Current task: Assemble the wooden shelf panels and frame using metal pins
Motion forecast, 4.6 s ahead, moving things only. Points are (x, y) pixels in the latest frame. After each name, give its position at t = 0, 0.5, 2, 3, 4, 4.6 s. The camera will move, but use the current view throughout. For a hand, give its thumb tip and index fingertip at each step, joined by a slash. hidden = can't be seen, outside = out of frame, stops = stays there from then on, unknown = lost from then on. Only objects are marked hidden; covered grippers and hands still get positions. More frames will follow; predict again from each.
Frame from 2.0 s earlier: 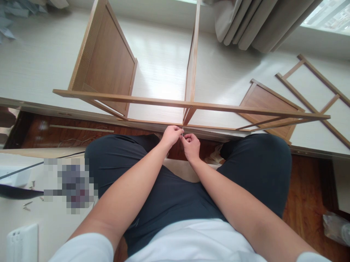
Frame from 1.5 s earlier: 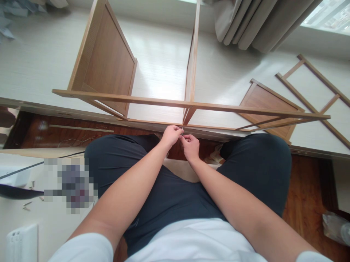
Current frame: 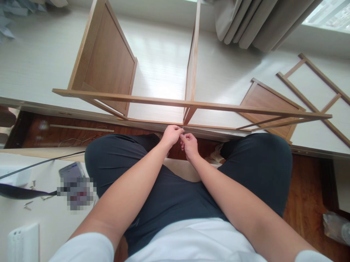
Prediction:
small metal hex key: (183, 134) (183, 135) (192, 130) (191, 120) (192, 118) (189, 117)
left hand: (184, 131)/(184, 133) (184, 131)/(183, 133) (195, 124)/(196, 127) (193, 114)/(195, 118) stops
right hand: (181, 134)/(183, 138) (184, 133)/(182, 138) (192, 136)/(187, 145) (195, 128)/(187, 139) (196, 125)/(186, 136) (192, 122)/(183, 133)

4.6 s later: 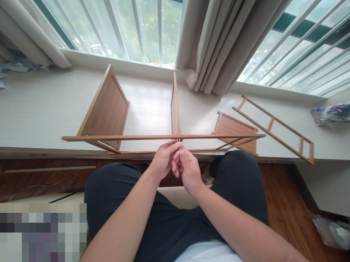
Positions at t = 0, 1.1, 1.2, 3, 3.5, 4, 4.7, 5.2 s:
small metal hex key: (180, 147) (180, 147) (180, 147) (191, 174) (192, 189) (152, 173) (96, 152) (105, 157)
partly assembled wooden shelf: (177, 136) (177, 136) (177, 136) (177, 136) (177, 136) (177, 136) (174, 139) (185, 137)
left hand: (181, 144)/(183, 148) (181, 144)/(182, 147) (181, 144)/(182, 147) (193, 176)/(191, 181) (196, 189)/(192, 195) unknown

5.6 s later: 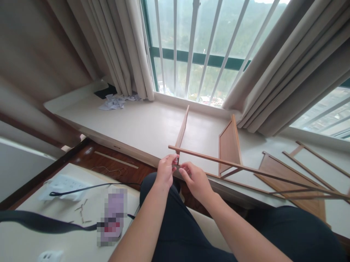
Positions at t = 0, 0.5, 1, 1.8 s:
small metal hex key: (177, 164) (174, 157) (174, 157) (173, 154)
right hand: (181, 170)/(180, 171) (173, 162)/(174, 166) (172, 160)/(172, 165) (170, 156)/(171, 163)

